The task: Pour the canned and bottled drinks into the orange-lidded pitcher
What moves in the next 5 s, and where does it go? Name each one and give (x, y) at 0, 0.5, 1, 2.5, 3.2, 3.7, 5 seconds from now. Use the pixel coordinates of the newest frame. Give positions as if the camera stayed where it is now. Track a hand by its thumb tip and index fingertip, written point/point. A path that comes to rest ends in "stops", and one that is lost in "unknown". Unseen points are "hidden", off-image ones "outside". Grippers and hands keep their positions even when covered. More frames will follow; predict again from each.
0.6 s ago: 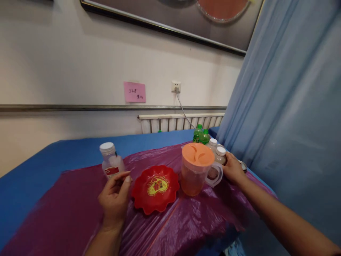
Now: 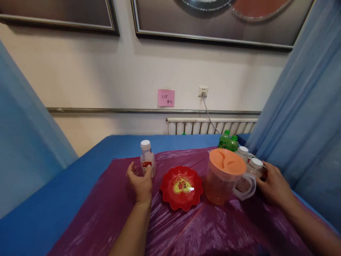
clear bottle with red and green label: (148, 161) (148, 161) (147, 160) (176, 194) (158, 162) (165, 158) (174, 167)
white bottle cap: (145, 144) (145, 144) (145, 146) (197, 186) (217, 217) (209, 213) (210, 219)
left hand: (148, 165)/(135, 162) (147, 168)/(134, 166) (156, 164)/(142, 158) (164, 201)/(165, 179) (165, 168)/(154, 159) (169, 164)/(161, 158) (175, 177)/(169, 163)
right hand: (251, 172)/(256, 163) (251, 221)/(241, 215) (219, 240)/(211, 244) (192, 187)/(194, 183) (214, 223)/(212, 209) (209, 221)/(206, 210) (249, 164)/(252, 178)

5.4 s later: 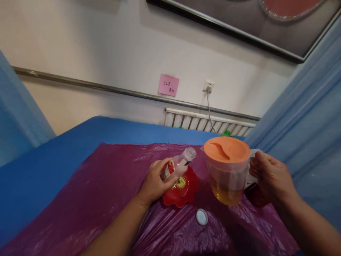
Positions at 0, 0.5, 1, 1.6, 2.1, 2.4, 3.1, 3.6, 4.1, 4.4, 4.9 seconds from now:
left hand: (174, 176)/(173, 161) (175, 180)/(174, 161) (177, 182)/(175, 163) (178, 184)/(176, 163) (178, 184)/(177, 164) (178, 183)/(177, 164) (181, 184)/(179, 166) (179, 181)/(176, 164) (179, 182)/(176, 165) stops
right hand: (256, 152)/(257, 165) (249, 146)/(255, 159) (245, 144)/(254, 158) (243, 143)/(253, 155) (243, 142)/(252, 155) (242, 143)/(252, 155) (238, 138)/(248, 150) (234, 134)/(246, 146) stops

